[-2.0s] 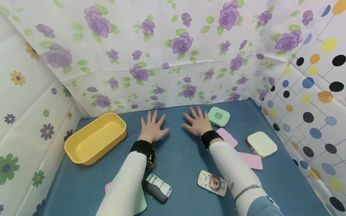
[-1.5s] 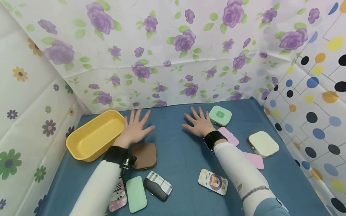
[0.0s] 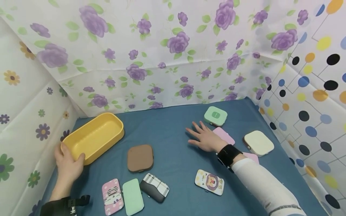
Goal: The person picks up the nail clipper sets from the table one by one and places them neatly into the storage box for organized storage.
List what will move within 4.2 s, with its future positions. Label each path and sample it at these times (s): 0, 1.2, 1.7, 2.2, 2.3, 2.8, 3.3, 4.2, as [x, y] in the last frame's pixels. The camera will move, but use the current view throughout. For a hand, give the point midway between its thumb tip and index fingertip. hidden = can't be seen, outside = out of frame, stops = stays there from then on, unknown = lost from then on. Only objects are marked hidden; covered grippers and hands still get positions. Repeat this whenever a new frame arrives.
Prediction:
yellow plastic storage box: [93, 138] [119, 130] [137, 126] [159, 124] [163, 124] [177, 132] [182, 139] [182, 139]
left hand: [72, 146] [96, 135] [112, 130] [135, 125] [139, 126] [152, 134] [157, 139] [155, 138]
right hand: [185, 134] [188, 137] [186, 138] [189, 132] [190, 131] [200, 133] [205, 144] [206, 145]

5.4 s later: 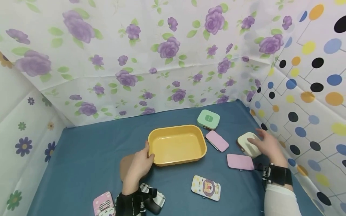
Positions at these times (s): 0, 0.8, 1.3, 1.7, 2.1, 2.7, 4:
right hand: [248, 133] [245, 139] [245, 141] [246, 140] [246, 140] [252, 136] unknown

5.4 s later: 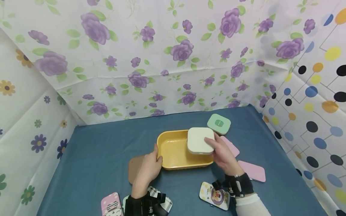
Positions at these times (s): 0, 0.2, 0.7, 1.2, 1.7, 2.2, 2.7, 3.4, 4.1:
cream square nail clipper case: [201, 140] [192, 144] [177, 147] [173, 149] [172, 151] [172, 152] stops
right hand: [203, 133] [196, 135] [183, 137] [178, 138] [175, 140] [175, 143] [175, 142] [176, 140] unknown

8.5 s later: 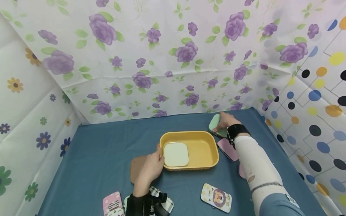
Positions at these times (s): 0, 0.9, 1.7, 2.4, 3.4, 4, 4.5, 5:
mint green square nail clipper case: [220, 125] [219, 125] [222, 126] [221, 124] [216, 134] [211, 139] [207, 142] [203, 147]
right hand: [213, 121] [212, 120] [217, 120] [218, 119] [215, 127] [211, 129] [207, 131] [202, 136]

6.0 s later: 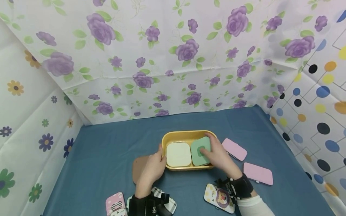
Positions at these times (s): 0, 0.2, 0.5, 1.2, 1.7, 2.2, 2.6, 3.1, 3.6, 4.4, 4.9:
left hand: [161, 147] [161, 147] [161, 147] [161, 147] [161, 147] [161, 147] [161, 147] [161, 148] [161, 147] [149, 154] [140, 154]
right hand: [200, 139] [201, 139] [201, 139] [200, 140] [199, 140] [208, 136] [216, 141] [215, 154] stops

